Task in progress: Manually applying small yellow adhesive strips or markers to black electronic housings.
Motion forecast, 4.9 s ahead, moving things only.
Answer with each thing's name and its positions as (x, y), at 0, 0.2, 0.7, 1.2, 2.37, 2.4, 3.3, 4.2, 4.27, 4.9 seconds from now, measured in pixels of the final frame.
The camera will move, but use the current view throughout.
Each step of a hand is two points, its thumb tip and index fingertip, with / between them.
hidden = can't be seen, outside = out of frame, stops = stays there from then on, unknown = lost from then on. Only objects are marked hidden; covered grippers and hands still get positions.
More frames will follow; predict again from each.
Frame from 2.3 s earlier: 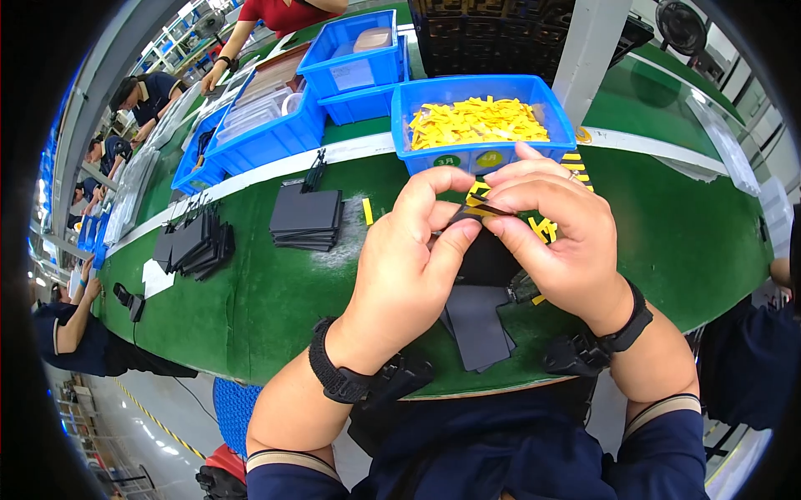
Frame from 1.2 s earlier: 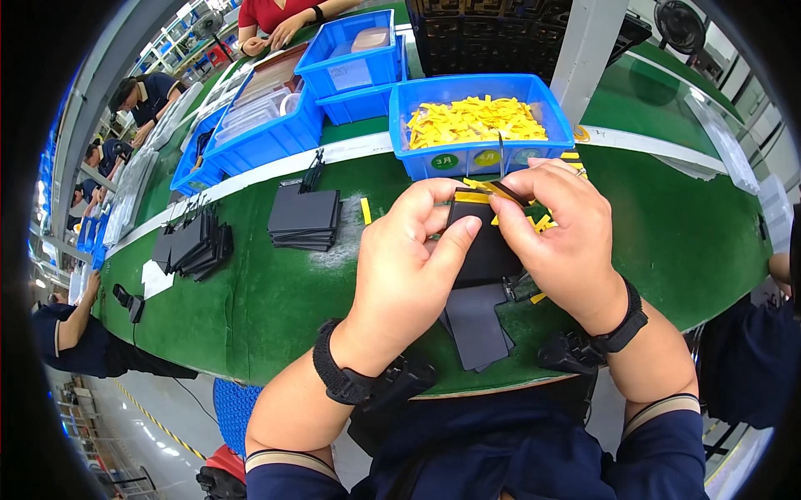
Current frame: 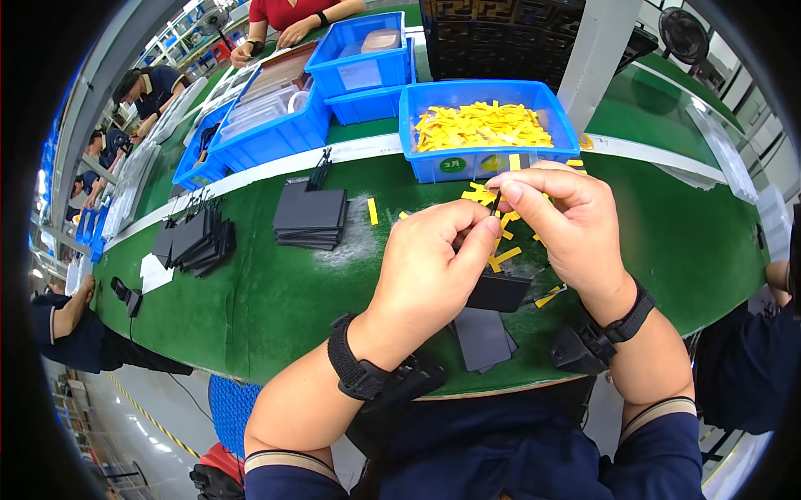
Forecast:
black L-shaped panel with cable: (493, 285) (492, 285) (494, 286) (308, 194) stops
black L-shaped panel with cable: (482, 335) (482, 335) (482, 335) (482, 335) (497, 337) (496, 334) (488, 269) (491, 258) (485, 251) (492, 246)
small clear sheet with a few yellow-black strips: (514, 164) (511, 165) (512, 163) (514, 181) (499, 195) (498, 194) (494, 199) (576, 196) (570, 195) (512, 190)
left hand: (490, 225)/(487, 233) (487, 223)/(486, 233) (487, 228)/(487, 232) (278, 163)/(276, 161) (488, 347)/(494, 271) (489, 342)/(493, 270) (479, 232)/(472, 217) (471, 233)/(469, 208) (468, 228)/(467, 203) (472, 222)/(472, 190)
right hand: (508, 190)/(496, 184) (505, 194)/(492, 188) (511, 186)/(502, 188) (527, 182)/(511, 139) (513, 193)/(511, 183) (514, 193)/(511, 183) (511, 209)/(510, 203) (540, 182)/(548, 177) (517, 209)/(523, 204) (527, 200)/(533, 190)

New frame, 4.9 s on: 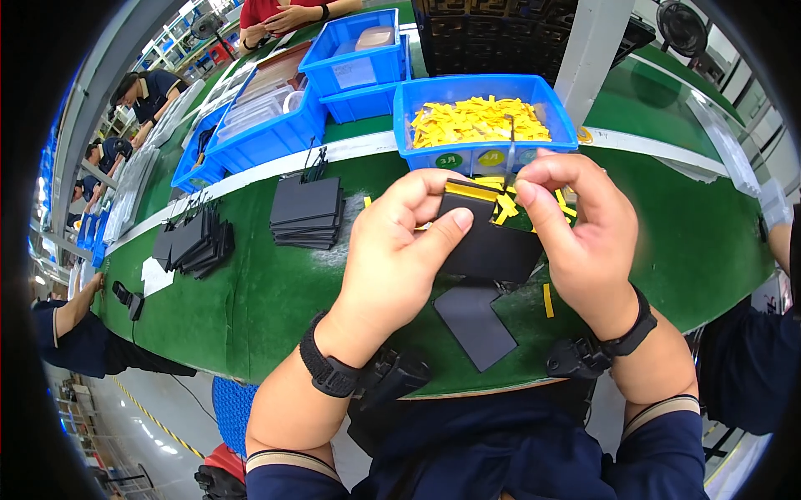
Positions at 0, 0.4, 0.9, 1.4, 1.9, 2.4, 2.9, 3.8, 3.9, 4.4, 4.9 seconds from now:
black L-shaped panel with cable: (488, 242) (486, 243) (471, 258) (494, 282) (495, 282) (440, 234) (303, 207) stops
small clear sheet with a few yellow-black strips: (508, 185) (493, 186) (504, 167) hidden hidden hidden hidden (420, 223) hidden hidden hidden
left hand: (468, 218)/(468, 185) (467, 219)/(467, 191) (452, 234)/(456, 208) (494, 225)/(490, 251) (493, 223)/(489, 248) (430, 197)/(432, 184) (346, 179)/(280, 149) (407, 218)/(409, 209) (400, 219)/(399, 203) (360, 206)/(360, 199) (341, 215)/(346, 213)
right hand: (524, 195)/(529, 184) (510, 195)/(519, 189) (534, 180)/(535, 168) (503, 192)/(494, 172) (498, 197)/(491, 190) (537, 162)/(522, 145) (514, 185)/(500, 169) (486, 212)/(481, 153) (520, 191)/(518, 150) (730, 210)/(728, 210) (756, 224)/(764, 237)

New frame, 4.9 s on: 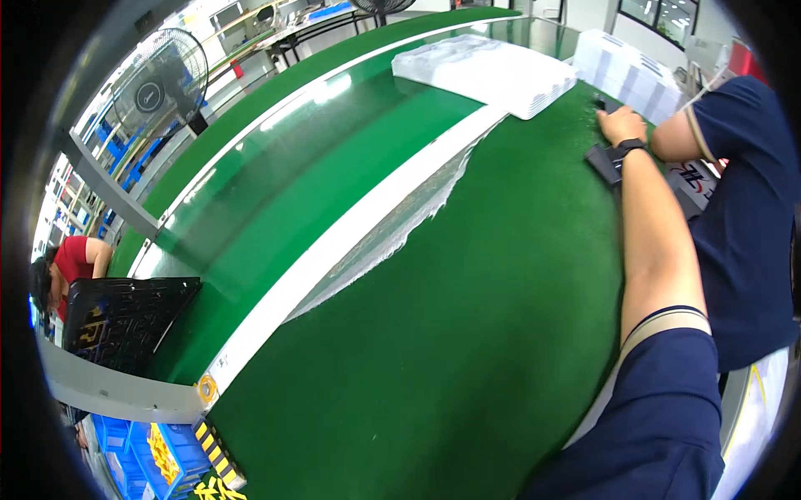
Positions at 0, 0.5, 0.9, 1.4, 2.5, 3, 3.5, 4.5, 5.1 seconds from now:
stack of black L-shaped panels: (609, 106) (605, 118) (418, 392) outside stops
long sheet of yellow-black adhesive strips: (218, 455) (218, 455) (218, 455) (218, 455) (154, 484) outside outside outside outside
right hand: (601, 112)/(624, 113) (614, 129)/(619, 126) (459, 400)/(442, 364) outside (168, 491)/(180, 490) outside/(174, 499) outside outside outside

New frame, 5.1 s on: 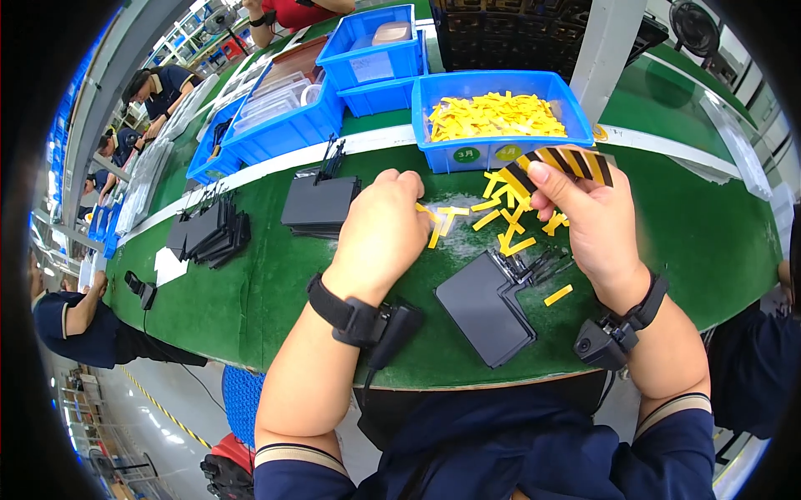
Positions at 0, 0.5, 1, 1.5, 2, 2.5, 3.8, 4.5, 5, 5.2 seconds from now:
black L-shaped panel with cable: (482, 305) (485, 284) (504, 262) (499, 247) (499, 244) (500, 241) (487, 250) (513, 282) stops
long sheet of yellow-black adhesive strips: (557, 166) (551, 187) (552, 194) (537, 184) (544, 215) (560, 235) (549, 166) (553, 115) (530, 138) (529, 139)
left hand: (430, 216)/(421, 188) (493, 258)/(484, 218) (498, 231)/(494, 207) (489, 223)/(487, 198) (485, 216)/(483, 192) (487, 220)/(486, 178) (468, 220)/(472, 191) (510, 231)/(508, 243) (507, 223)/(506, 236) (507, 222)/(507, 234)
right hand: (533, 168)/(529, 154) (523, 192)/(524, 170) (525, 202)/(522, 181) (518, 208)/(525, 185) (533, 209)/(534, 201) (526, 205)/(526, 197) (545, 186)/(545, 181) (535, 177)/(523, 159) (526, 180)/(513, 172) (524, 179)/(513, 174)

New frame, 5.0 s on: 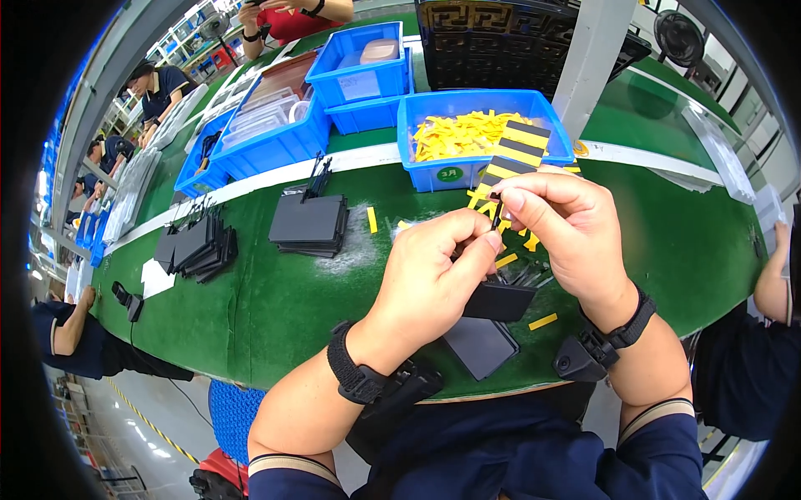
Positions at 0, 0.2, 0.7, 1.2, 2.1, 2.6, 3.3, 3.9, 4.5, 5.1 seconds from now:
black L-shaped panel with cable: (497, 294) (497, 293) (466, 251) (408, 237) (307, 215) stops
black L-shaped panel with cable: hidden hidden (472, 322) (472, 322) (472, 322) (472, 322) (500, 275) (495, 272) (496, 267) (481, 256)
long sheet of yellow-black adhesive strips: (514, 157) (513, 158) (544, 144) (512, 160) (544, 166) (531, 187) (529, 199) (528, 204) (517, 196) (493, 252)
left hand: (491, 240)/(490, 252) (491, 239)/(491, 250) (442, 221)/(437, 199) (339, 177)/(318, 157) (415, 231)/(408, 208) (482, 304)/(471, 232) (484, 249)/(482, 223) (477, 239)/(479, 217) (478, 241)/(476, 217) (466, 225)/(463, 202)
right hand: (510, 199)/(497, 190) (508, 198)/(497, 193) (535, 173)/(523, 164) (514, 195)/(501, 154) (529, 177)/(530, 147) (504, 208)/(504, 182) (516, 214)/(516, 187) (516, 215)/(513, 194) (503, 220)/(507, 188) (500, 235)/(502, 227)

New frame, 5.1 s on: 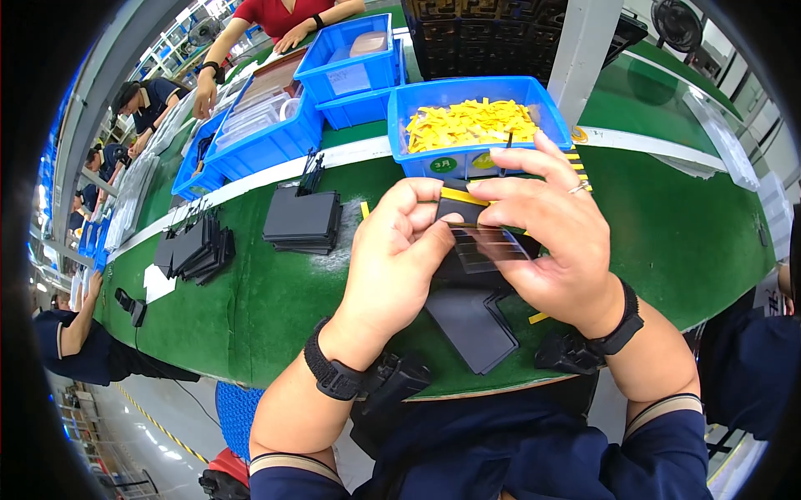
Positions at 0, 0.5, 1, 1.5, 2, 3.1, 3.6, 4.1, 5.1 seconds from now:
black L-shaped panel with cable: (473, 250) (485, 246) (479, 249) (479, 250) (471, 256) (494, 282) (440, 235) (276, 211) (276, 211)
long sheet of yellow-black adhesive strips: (488, 245) (535, 168) (514, 196) (507, 189) (504, 221) (516, 144) (560, 118) (494, 173) (515, 187)
left hand: (460, 217)/(457, 193) (463, 223)/(460, 178) (456, 216)/(462, 187) (456, 218)/(462, 188) (454, 225)/(448, 196) (487, 228)/(486, 233) (423, 195)/(422, 179) (404, 192)/(389, 166) (490, 296)/(478, 242)
right hand: (496, 227)/(496, 218) (518, 195)/(520, 181) (515, 195)/(513, 187) (507, 206)/(505, 189) (490, 236)/(494, 209) (507, 186)/(494, 178) (545, 152)/(533, 127) (495, 203)/(503, 114) (509, 192)/(506, 172)

